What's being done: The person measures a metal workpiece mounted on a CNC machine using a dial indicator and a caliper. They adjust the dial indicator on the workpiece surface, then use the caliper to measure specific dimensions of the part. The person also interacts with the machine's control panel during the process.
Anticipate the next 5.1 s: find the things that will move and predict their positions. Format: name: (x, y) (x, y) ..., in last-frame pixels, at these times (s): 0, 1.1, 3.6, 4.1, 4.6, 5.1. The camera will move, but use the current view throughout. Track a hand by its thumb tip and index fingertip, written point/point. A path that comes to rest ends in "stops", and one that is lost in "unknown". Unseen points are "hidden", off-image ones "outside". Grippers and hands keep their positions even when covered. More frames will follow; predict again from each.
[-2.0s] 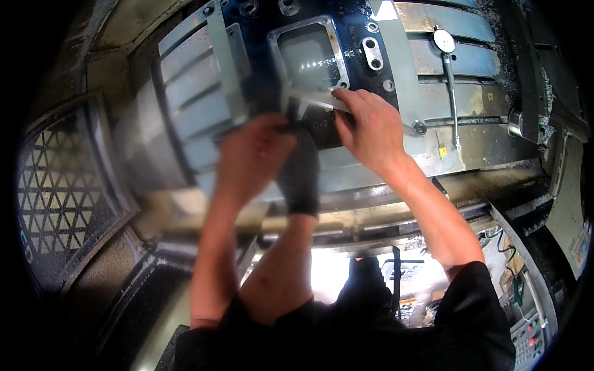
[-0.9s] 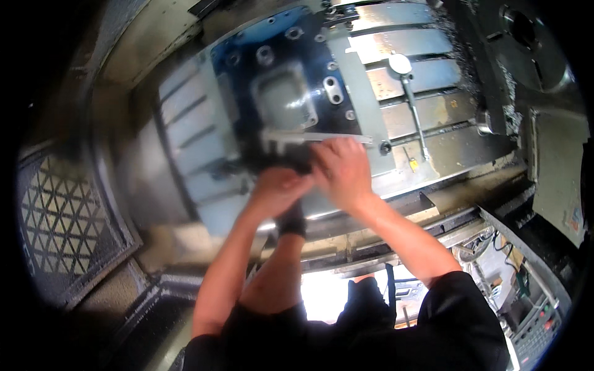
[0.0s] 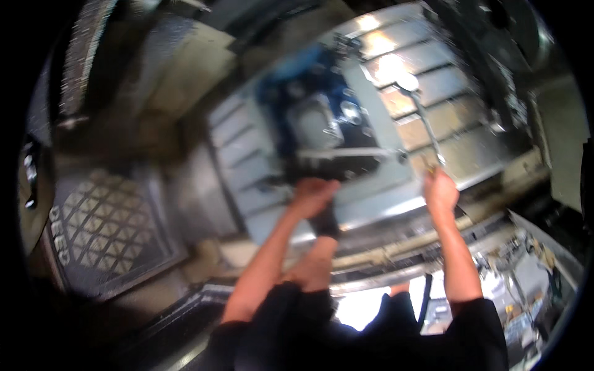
small torx key with yellow flag handle: (431, 171) hidden hidden (363, 113) (266, 42) (252, 4)
left hand: (338, 183)/(326, 198) (317, 161)/(315, 171) (249, 179)/(248, 173) (201, 47)/(194, 45) outside outside
right hand: (430, 174)/(434, 172) (503, 311)/(516, 311) (524, 327)/(522, 325) (367, 125)/(370, 115) (262, 46)/(266, 43) (247, 7)/(254, 8)

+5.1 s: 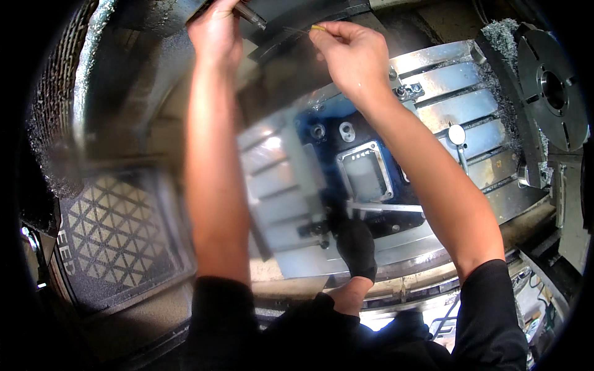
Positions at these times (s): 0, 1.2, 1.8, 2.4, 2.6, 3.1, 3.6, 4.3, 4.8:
small torx key with yellow flag handle: (316, 28) (295, 15) (291, 15) (293, 13) (291, 14) (292, 18) (292, 23) (290, 22) (287, 24)
cylindrical steel boring tool: (247, 14) (247, 14) (246, 15) (249, 14) (249, 15) (251, 17) (255, 22) stops
right hand: (314, 33)/(318, 33) (298, 10)/(301, 15) (294, 10)/(295, 20) (294, 4)/(295, 7) (290, 6)/(294, 16) (309, 5)/(314, 4) (293, 24)/(297, 22) (292, 22)/(295, 20) (294, 25)/(296, 24)

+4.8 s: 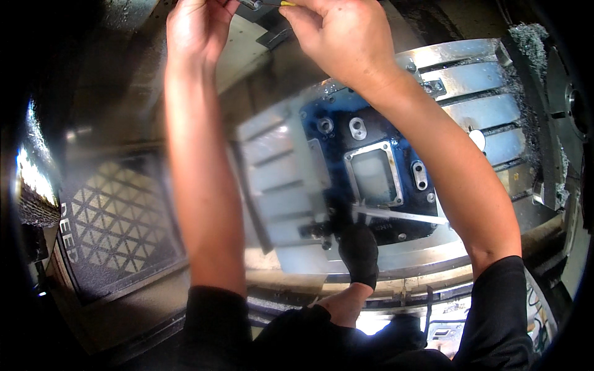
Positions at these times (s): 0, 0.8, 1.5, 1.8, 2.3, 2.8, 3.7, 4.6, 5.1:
small torx key with yellow flag handle: (287, 5) (293, 2) (283, 0) (278, 2) (274, 3) outside outside outside outside
cylindrical steel boring tool: (249, 3) outside stops
right hand: (295, 5)/(299, 5) (303, 5)/(304, 12) (308, 14)/(311, 26) (311, 16)/(314, 33) (307, 11)/(310, 29) (305, 2)/(311, 27) outside/(312, 25) outside/(316, 18) outside/(320, 24)

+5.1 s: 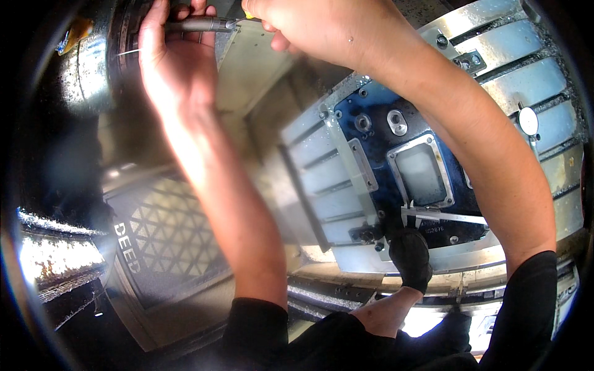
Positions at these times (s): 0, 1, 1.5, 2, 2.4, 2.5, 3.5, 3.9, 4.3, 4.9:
small torx key with yellow flag handle: (249, 15) (251, 14) (251, 15) (252, 15) (253, 15) (253, 15) (261, 6) (259, 3) (250, 1) hidden
left hand: (150, 13)/(167, 11) (151, 13)/(167, 10) (150, 14)/(166, 10) (148, 15)/(166, 11) (148, 15)/(164, 10) (148, 15)/(164, 9) (140, 30)/(158, 14) (134, 42)/(159, 8) (136, 43)/(160, 10) (170, 73)/(190, 56)
right hand: outside/(290, 31) (273, 2)/(278, 30) (277, 7)/(283, 33) outside/(269, 25) outside/(269, 23) outside/(270, 24) outside/(281, 2) outside/(282, 1) outside outside

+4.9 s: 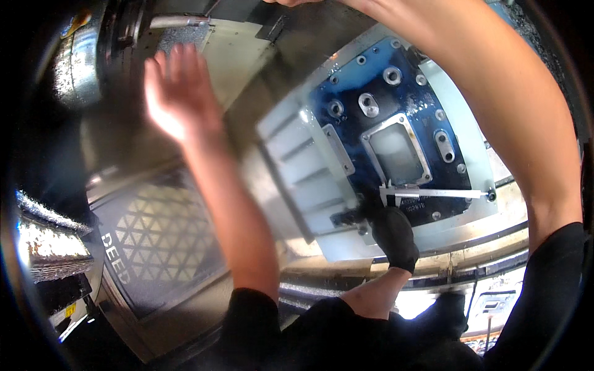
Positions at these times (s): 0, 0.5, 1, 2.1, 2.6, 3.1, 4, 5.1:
steel vernier caliper: (429, 193) (428, 195) (439, 196) (477, 222) (463, 255) (456, 272) (481, 229) (484, 220)
small torx key with yellow flag handle: hidden hidden (480, 165) (475, 226) (499, 196) (498, 212) stops
left hand: (150, 70)/(167, 54) (410, 193)/(408, 167) (406, 197)/(410, 181) (444, 235)/(436, 229) (416, 244)/(424, 234) (441, 261)/(460, 242) (440, 247)/(446, 231) (445, 251)/(449, 236)
right hand: outside outside (486, 166)/(481, 188) (480, 240)/(474, 236) (505, 202)/(504, 208) (451, 263)/(455, 248) (490, 226)/(477, 233) (490, 214)/(482, 215)

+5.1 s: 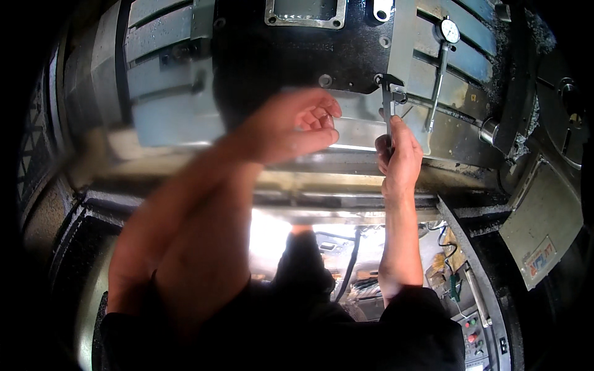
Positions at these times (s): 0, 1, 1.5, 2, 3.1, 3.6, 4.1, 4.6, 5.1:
steel vernier caliper: (388, 121) (389, 121) (390, 123) (382, 141) (378, 143) (393, 123) (418, 37) outside outside
left hand: (330, 138)/(339, 119) (330, 138)/(339, 118) (328, 137)/(338, 118) (320, 136)/(333, 121) (309, 133)/(324, 117) (323, 136)/(332, 125) (327, 141)/(336, 129) (330, 141)/(338, 128) (333, 143)/(338, 130)
right hand: (395, 118)/(379, 120) (394, 120)/(379, 120) (397, 122)/(381, 121) (381, 152)/(394, 131) (377, 153)/(389, 133) (394, 132)/(378, 136) (428, 33)/(403, 62) outside outside

